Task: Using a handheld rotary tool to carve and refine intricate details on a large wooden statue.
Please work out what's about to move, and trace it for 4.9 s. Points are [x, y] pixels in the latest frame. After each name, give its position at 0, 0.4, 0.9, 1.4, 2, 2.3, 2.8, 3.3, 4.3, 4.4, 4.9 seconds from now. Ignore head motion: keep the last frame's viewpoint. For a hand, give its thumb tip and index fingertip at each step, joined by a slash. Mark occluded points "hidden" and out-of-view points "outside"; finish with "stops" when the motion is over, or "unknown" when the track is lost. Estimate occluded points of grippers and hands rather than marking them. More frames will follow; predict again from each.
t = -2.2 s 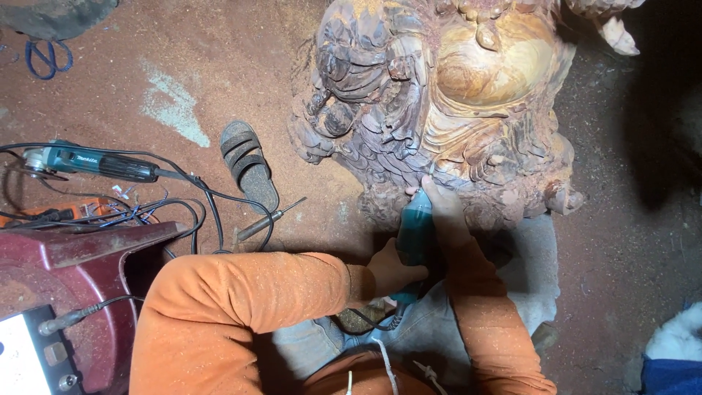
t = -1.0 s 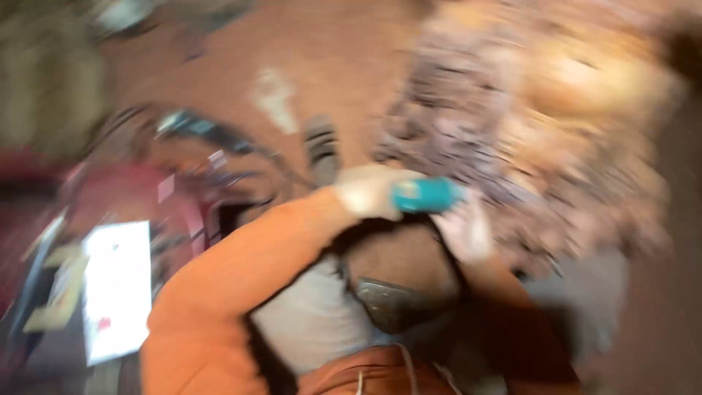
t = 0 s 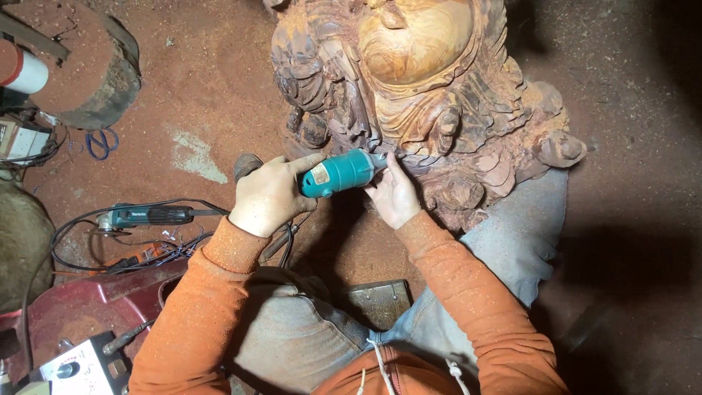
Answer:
teal handheld rotary tool: [341, 172] [347, 174] [351, 180] [342, 180] [345, 180] [341, 189] [357, 208] [354, 222] [355, 228] [359, 220] [381, 197]
left hand: [308, 205]/[320, 158] [314, 206]/[327, 159] [324, 214]/[332, 167] [318, 214]/[322, 166] [320, 216]/[324, 169] [319, 230]/[319, 178] [343, 259]/[332, 214] [344, 247]/[338, 204] [372, 247]/[350, 195] [374, 248]/[354, 186] [394, 220]/[373, 160]
right hand: [390, 151]/[369, 145] [398, 150]/[376, 144] [399, 149]/[376, 145] [390, 151]/[364, 148] [393, 150]/[367, 148] [386, 153]/[360, 153] [385, 163]/[362, 177] [381, 176]/[366, 191] [391, 167]/[365, 182] [393, 160]/[369, 174] [406, 138]/[388, 148]

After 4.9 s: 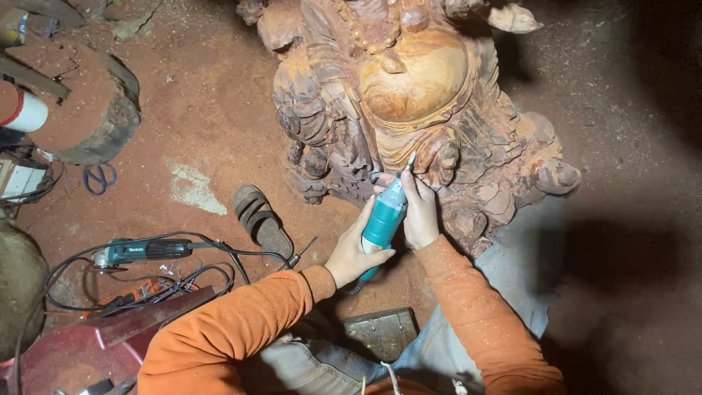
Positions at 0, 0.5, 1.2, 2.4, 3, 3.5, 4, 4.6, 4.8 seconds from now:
teal handheld rotary tool: [381, 228] [380, 227] [374, 225] [368, 217] [369, 222] [370, 221] [369, 226] [379, 223] [385, 229]
left hand: [395, 251]/[372, 191] [394, 251]/[374, 190] [389, 250]/[373, 184] [379, 244]/[371, 176] [381, 250]/[371, 186] [380, 248]/[370, 185] [380, 251]/[368, 189] [390, 251]/[383, 185] [395, 256]/[386, 191]
right hand: [403, 170]/[386, 179] [408, 170]/[389, 180] [410, 166]/[388, 174] [405, 159]/[391, 167] [405, 172]/[387, 175] [404, 171]/[387, 177] [397, 171]/[386, 175] [412, 166]/[395, 173] [421, 171]/[399, 177]

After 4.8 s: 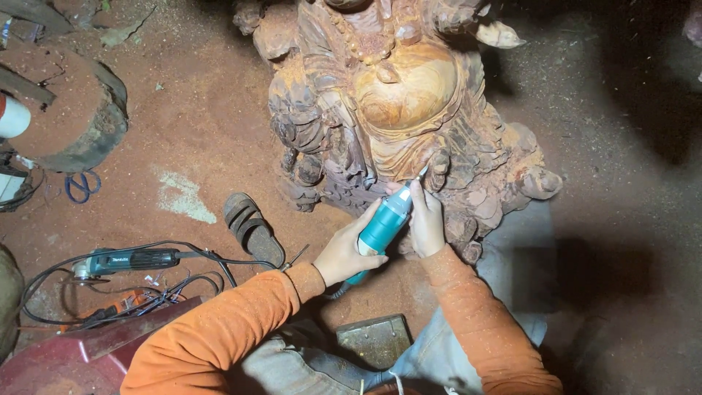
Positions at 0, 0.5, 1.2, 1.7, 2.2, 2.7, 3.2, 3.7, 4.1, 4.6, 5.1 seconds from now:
teal handheld rotary tool: [380, 234] [387, 236] [395, 239] [384, 257] [360, 258] [359, 280] [366, 299] [383, 294] [388, 274] [371, 292] [365, 289]
left hand: [390, 260]/[380, 196] [403, 261]/[385, 195] [413, 261]/[390, 196] [401, 279]/[380, 212] [382, 269]/[359, 224] [384, 282]/[362, 261] [395, 295]/[374, 287] [404, 287]/[402, 287] [400, 299]/[379, 266] [389, 309]/[379, 293] [382, 308]/[374, 290]
right hand: [414, 177]/[392, 183] [419, 173]/[395, 177] [422, 175]/[399, 181] [410, 195]/[391, 206] [373, 201]/[360, 209] [366, 211]/[350, 227] [363, 229]/[350, 249] [387, 216]/[358, 254] [399, 191]/[377, 221] [404, 241]/[378, 240] [531, 338]/[558, 344]

